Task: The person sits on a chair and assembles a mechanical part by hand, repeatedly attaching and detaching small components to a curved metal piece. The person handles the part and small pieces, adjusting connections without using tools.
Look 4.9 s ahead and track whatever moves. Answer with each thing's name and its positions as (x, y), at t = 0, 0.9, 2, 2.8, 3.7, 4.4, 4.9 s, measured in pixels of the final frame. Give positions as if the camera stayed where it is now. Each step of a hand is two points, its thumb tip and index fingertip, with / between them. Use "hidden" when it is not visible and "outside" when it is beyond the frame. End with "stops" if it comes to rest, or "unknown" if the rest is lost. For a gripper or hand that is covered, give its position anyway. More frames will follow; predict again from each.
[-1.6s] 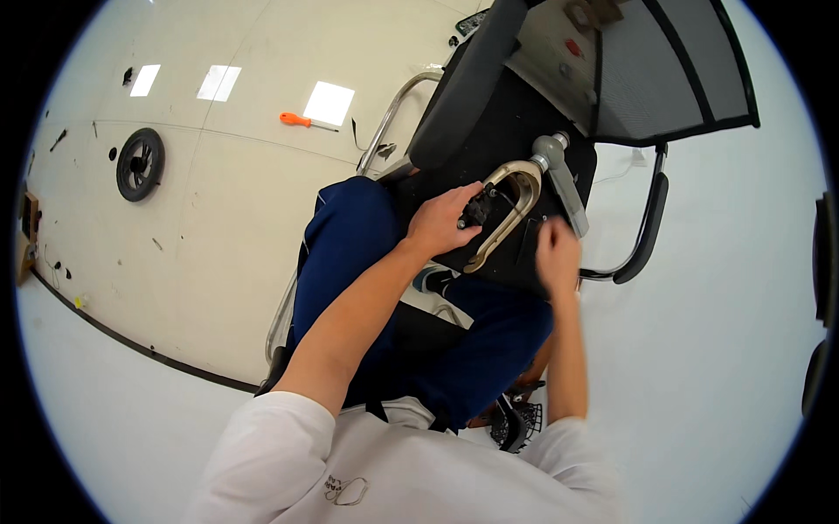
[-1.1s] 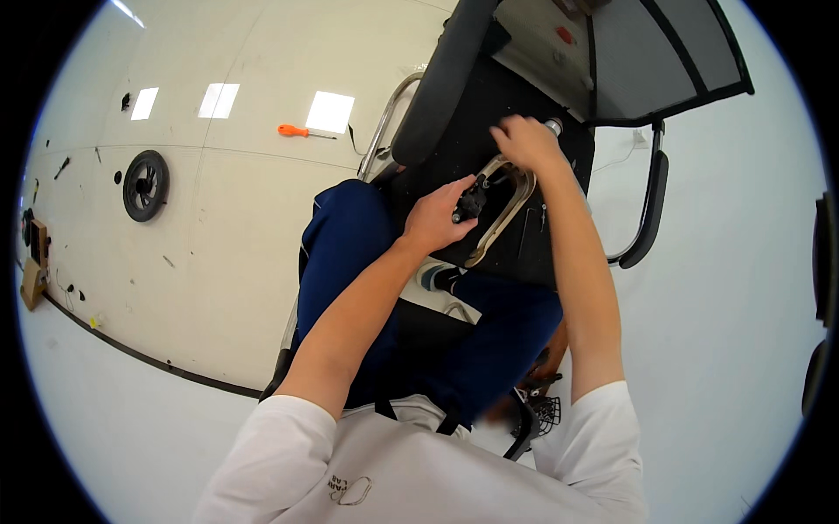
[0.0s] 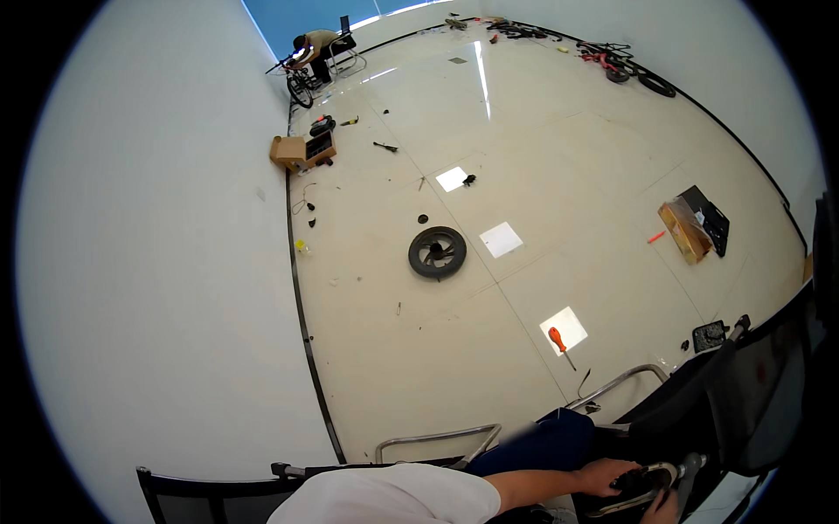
black hex key: hidden hidden (613, 454) (647, 483) (651, 480) (638, 486) hidden
left hand: (616, 493)/(640, 464) (609, 484)/(633, 466) (600, 476)/(617, 464) (606, 482)/(625, 469) (624, 487)/(639, 464) (623, 484)/(640, 461) (613, 485)/(635, 462)
right hand: (661, 486)/(670, 486) (643, 437)/(651, 438) (598, 447)/(614, 447) (679, 476)/(673, 481) (651, 484)/(661, 487) (635, 491)/(633, 506) (633, 467)/(630, 478)

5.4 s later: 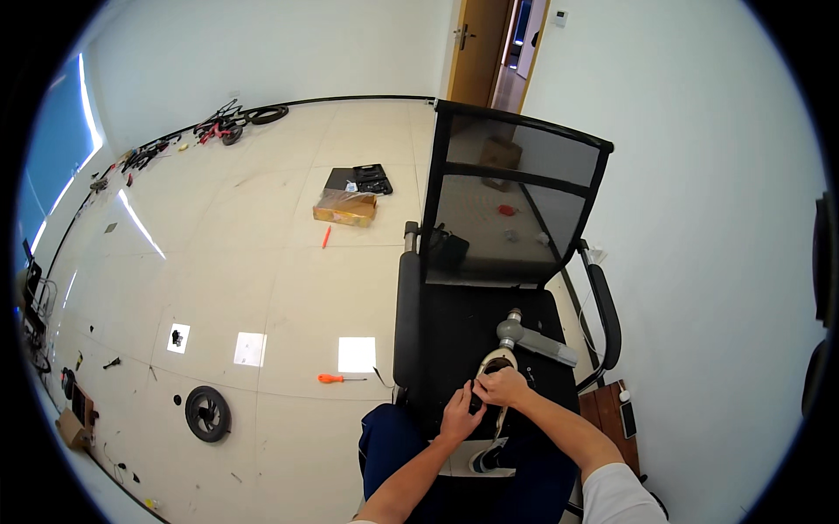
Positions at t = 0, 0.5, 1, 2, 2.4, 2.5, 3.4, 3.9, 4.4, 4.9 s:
black hex key: hidden hidden (500, 371) hidden hidden hidden (491, 355) (484, 416) (495, 397) (504, 377)
right hand: (474, 384)/(487, 386) (472, 382)/(487, 379) (480, 380)/(505, 368) (456, 408)/(459, 401) (463, 408)/(471, 403) (460, 408)/(469, 404) (490, 349)/(495, 334) (479, 444)/(482, 434) (431, 386)/(441, 380) (510, 390)/(518, 376)

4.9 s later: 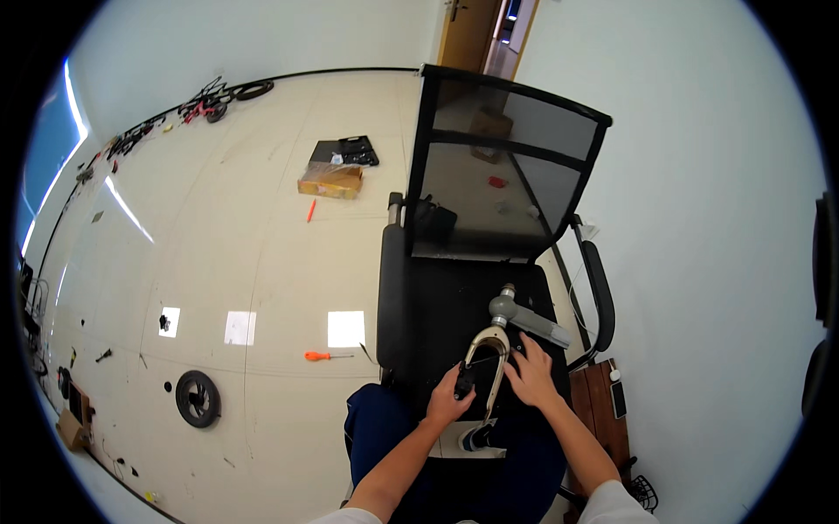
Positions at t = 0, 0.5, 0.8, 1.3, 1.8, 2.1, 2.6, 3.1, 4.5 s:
black hex key: (496, 356) (488, 352) (484, 349) (460, 326) (463, 344) (493, 365) (487, 377) (479, 390) (427, 355)
right hand: (501, 370)/(510, 355) (462, 417)/(467, 405) (479, 360)/(487, 352) (459, 340)/(459, 333) (452, 331)/(446, 325) (508, 375)/(515, 374) (425, 341)/(426, 336) (479, 405)/(491, 409) (415, 368)/(425, 356)

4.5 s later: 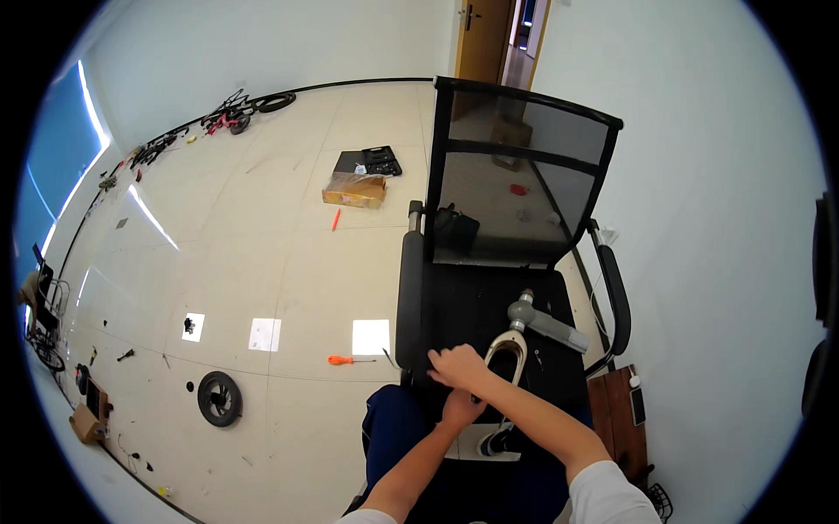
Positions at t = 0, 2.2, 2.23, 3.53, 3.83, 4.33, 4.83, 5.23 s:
black hex key: (442, 359) (507, 378) (506, 379) hidden hidden hidden hidden hidden
right hand: (430, 371)/(439, 359) (518, 382)/(533, 390) (517, 385)/(531, 395) (471, 371)/(483, 373) (482, 365)/(489, 370) (484, 386)/(489, 397) (473, 399)/(480, 400) (479, 408)/(483, 407)

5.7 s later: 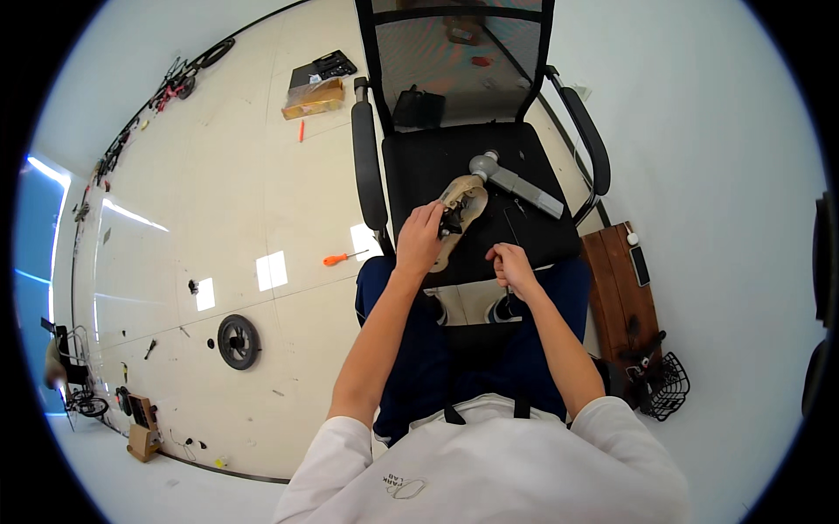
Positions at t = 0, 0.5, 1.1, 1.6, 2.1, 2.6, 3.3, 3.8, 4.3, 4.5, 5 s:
black hex key: (506, 286) (476, 240) (469, 246) (475, 244) (468, 239) (467, 241) (465, 239) (473, 227) (468, 227) (465, 227) (459, 227)
left hand: (431, 228)/(444, 203) (442, 262)/(439, 226) (445, 263)/(438, 226) (439, 257)/(436, 223) (440, 257)/(437, 224) (441, 258)/(436, 224) (441, 258)/(436, 226) (440, 260)/(436, 225) (439, 263)/(435, 226) (438, 256)/(437, 225) (430, 249)/(431, 223)
right hand: (496, 242)/(492, 257) (478, 244)/(480, 253) (471, 250)/(475, 250) (476, 244)/(477, 252) (471, 242)/(475, 244) (470, 244)/(473, 243) (475, 251)/(469, 240) (477, 227)/(480, 227) (477, 236)/(475, 232) (477, 232)/(474, 228) (465, 234)/(463, 227)

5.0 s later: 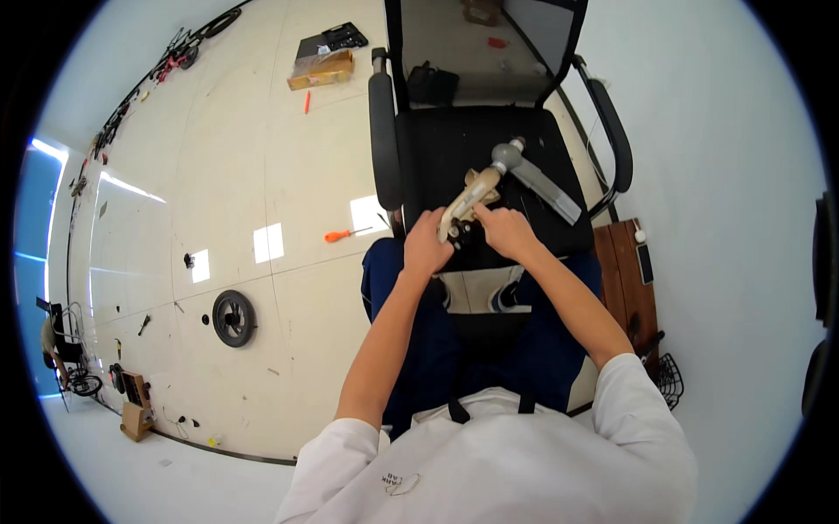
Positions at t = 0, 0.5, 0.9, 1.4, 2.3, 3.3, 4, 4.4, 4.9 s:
black hex key: (473, 216) (481, 215) (508, 220) (494, 196) (515, 280) (489, 194) (489, 189) (485, 172) (475, 165)
left hand: (442, 237)/(444, 210) (470, 247)/(448, 204) (471, 236)/(443, 206) (476, 233)/(445, 212) (479, 232)/(452, 212) (483, 234)/(455, 212) stops
right hand: (480, 224)/(477, 216) (480, 222)/(491, 219) (532, 234)/(527, 239) (509, 168)/(505, 170) (515, 288)/(517, 296) (493, 162)/(485, 179) (489, 161)/(485, 178) (481, 162)/(478, 183) (471, 165)/(471, 185)

